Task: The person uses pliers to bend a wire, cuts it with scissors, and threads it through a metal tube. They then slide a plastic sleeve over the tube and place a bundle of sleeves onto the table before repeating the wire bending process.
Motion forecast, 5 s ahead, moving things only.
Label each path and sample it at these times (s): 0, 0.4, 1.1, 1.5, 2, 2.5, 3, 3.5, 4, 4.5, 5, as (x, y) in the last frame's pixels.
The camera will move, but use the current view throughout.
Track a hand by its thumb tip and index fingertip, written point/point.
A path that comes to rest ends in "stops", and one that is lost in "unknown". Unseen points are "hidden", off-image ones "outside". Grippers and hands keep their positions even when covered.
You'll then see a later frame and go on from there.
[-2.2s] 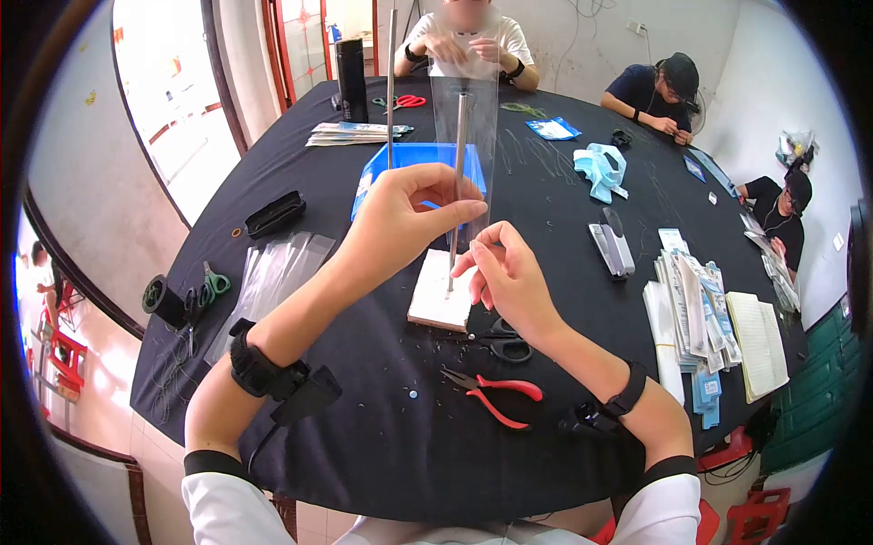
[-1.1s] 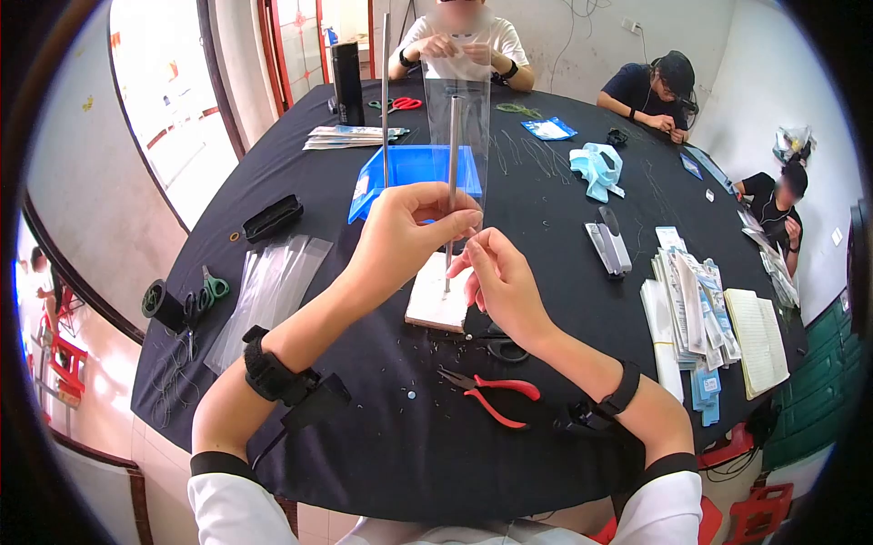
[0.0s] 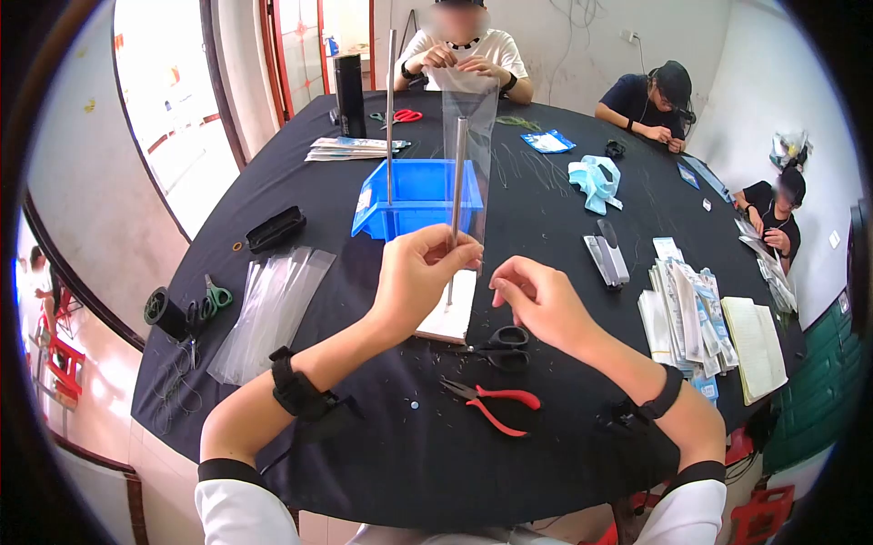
single clear plastic sleeve: (467, 174) (464, 198) (466, 194) (463, 192) (466, 193) (466, 191) (470, 162) (514, 28) (355, 173) (266, 298) hidden
left hand: (471, 249)/(472, 251) (470, 261)/(471, 263) (474, 266)/(475, 267) (474, 265)/(474, 267) (473, 265)/(473, 266) (472, 264)/(472, 267) (475, 243)/(473, 245) (506, 112)/(502, 117) (319, 174)/(362, 222) (260, 337)/(263, 352) (259, 346)/(242, 326)
right hand: (500, 283)/(499, 287) (530, 185)/(526, 185) (477, 116)/(479, 108) (482, 119)/(485, 108) (484, 117)/(487, 106) (490, 113)/(487, 111) (493, 76)/(488, 73) outside (381, 283)/(379, 279) (372, 400)/(355, 394) (577, 226)/(589, 252)

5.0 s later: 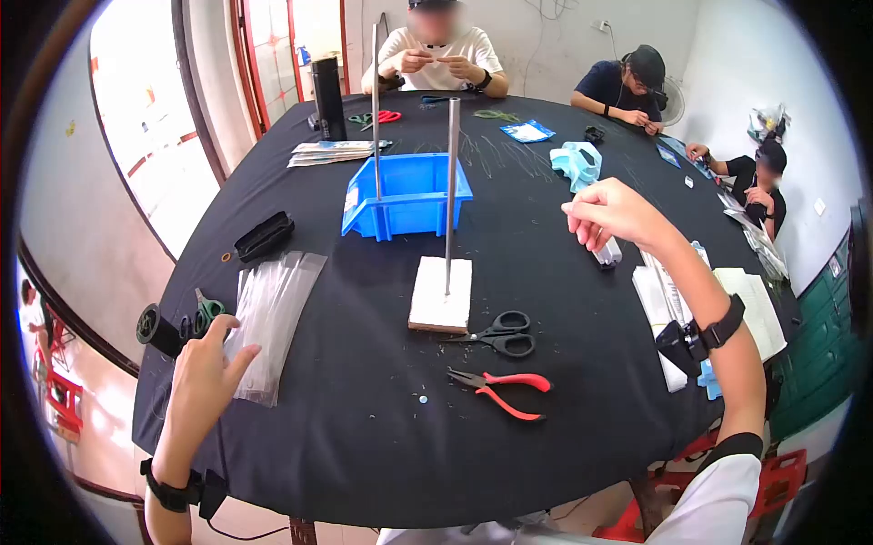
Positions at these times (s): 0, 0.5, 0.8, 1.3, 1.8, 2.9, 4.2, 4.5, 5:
white bundle of plastic sleeves: (656, 322) (656, 322) (656, 322) (658, 330) (503, 317) (444, 342) (483, 337) (499, 321) (503, 314)
left hand: (253, 354)/(234, 335) (378, 332)/(375, 328) (394, 317)/(390, 323) (404, 322)/(403, 332) (489, 316)/(495, 310) (434, 285)/(452, 290) (508, 352)/(511, 371) (521, 338)/(523, 349) (536, 329)/(529, 335)
right hand: (564, 209)/(577, 233) (671, 249)/(676, 261) (690, 272)/(695, 279) (649, 325)/(667, 324) (518, 346)/(530, 324) (451, 357)/(454, 349) (513, 273)/(514, 273) (526, 242)/(526, 241) (532, 220)/(536, 222)

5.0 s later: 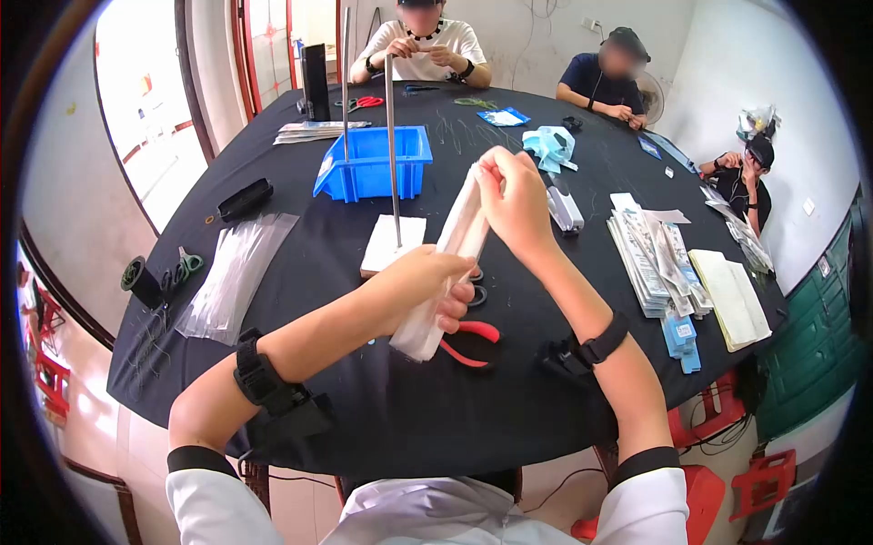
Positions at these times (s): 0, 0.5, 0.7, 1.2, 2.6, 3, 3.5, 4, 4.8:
white bundle of plastic sleeves: (450, 259) (443, 257) (451, 281) (307, 205) (483, 112) (439, 124) (402, 144) (402, 157) (398, 156)
left hand: (476, 265)/(471, 274) (456, 259)/(458, 276) (467, 280)/(467, 298) (302, 231)/(307, 256) (423, 238)/(430, 204) (364, 224)/(379, 231) (368, 241)/(382, 245) stops
right hand: (477, 170)/(482, 173) (493, 180)/(495, 175) (522, 154)/(513, 154) (553, 229)/(541, 227) (489, 161)/(470, 161) (460, 132)/(465, 140) (418, 139)/(422, 139) (407, 139)/(414, 139) (392, 133)/(411, 144)

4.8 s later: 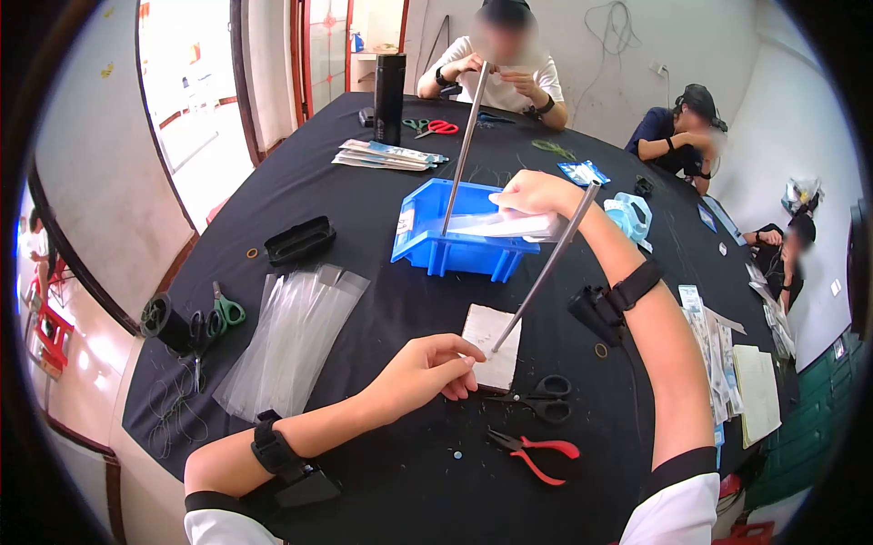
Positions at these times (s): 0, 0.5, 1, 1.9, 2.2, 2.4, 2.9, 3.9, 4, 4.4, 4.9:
white bundle of plastic sleeves: (491, 225) (517, 227) stops
thin wire with small hook: hidden hidden hidden hidden hidden hidden hidden (596, 281) (598, 294) (551, 378) (522, 416)
left hand: (471, 362)/(482, 363) (471, 360)/(481, 362) (465, 349)/(473, 339) (477, 344)/(483, 336) (473, 338)/(481, 333) (470, 338)/(480, 334) (471, 339)/(479, 339) (479, 348)/(486, 343) (507, 372)/(513, 355) (543, 390)/(545, 379) (488, 385)/(498, 429)
right hand: (493, 201)/(510, 216) (559, 204)/(570, 225) (589, 243)/(585, 257) (552, 222)/(554, 219) (555, 225)/(557, 223) (552, 221)/(556, 219) (553, 220)/(555, 217) (605, 283)/(602, 283) (611, 298)/(605, 299) (571, 376)/(567, 360) (539, 411)/(550, 397)

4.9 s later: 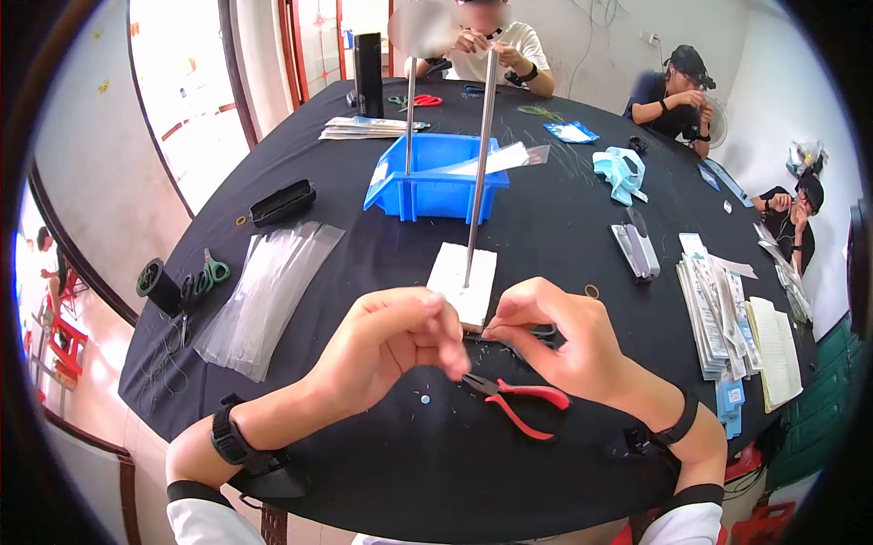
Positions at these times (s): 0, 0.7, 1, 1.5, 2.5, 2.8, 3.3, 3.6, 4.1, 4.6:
thin wire with small hook: (475, 332) (457, 349) (476, 349) (469, 358) (465, 355) (466, 358) (467, 361) (468, 362) (466, 354) (449, 333)
left hand: (426, 287)/(440, 341) (382, 255)/(435, 321) (462, 330)/(468, 345) (465, 365)/(477, 381) (453, 363)/(455, 363) (453, 375)/(455, 367) (451, 381)/(450, 374) (454, 379)/(455, 372) (451, 364)/(458, 370) (439, 339)/(453, 357)
right hand: (503, 335)/(511, 313) (494, 346)/(503, 336) (495, 372)/(486, 352) (493, 364)/(484, 348) (479, 362)/(476, 349) (478, 364)/(476, 353) (478, 363)/(472, 356) (481, 364)/(480, 357) (483, 357)/(483, 350) (504, 423)/(520, 387)

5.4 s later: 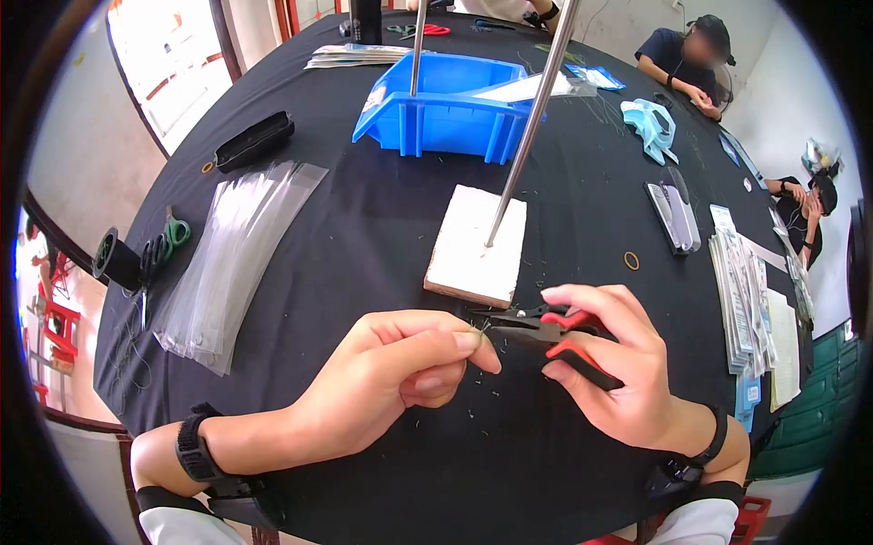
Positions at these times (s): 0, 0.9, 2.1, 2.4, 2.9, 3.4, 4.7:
red-handled pliers: (562, 337) (559, 337) (559, 350) (558, 346) (557, 349) (544, 373) (548, 381)
left hand: (468, 335)/(489, 367) (470, 337)/(485, 369) (472, 351)/(480, 365) (474, 353)/(484, 365) (466, 339)/(475, 348) (469, 343)/(474, 348) (472, 359)/(474, 361)
right hand: (544, 372)/(556, 346) (548, 367)/(560, 347) (541, 377)/(562, 359) (540, 377)/(556, 360) (548, 374)/(566, 355) (534, 406)/(533, 381) (543, 408)/(537, 414)

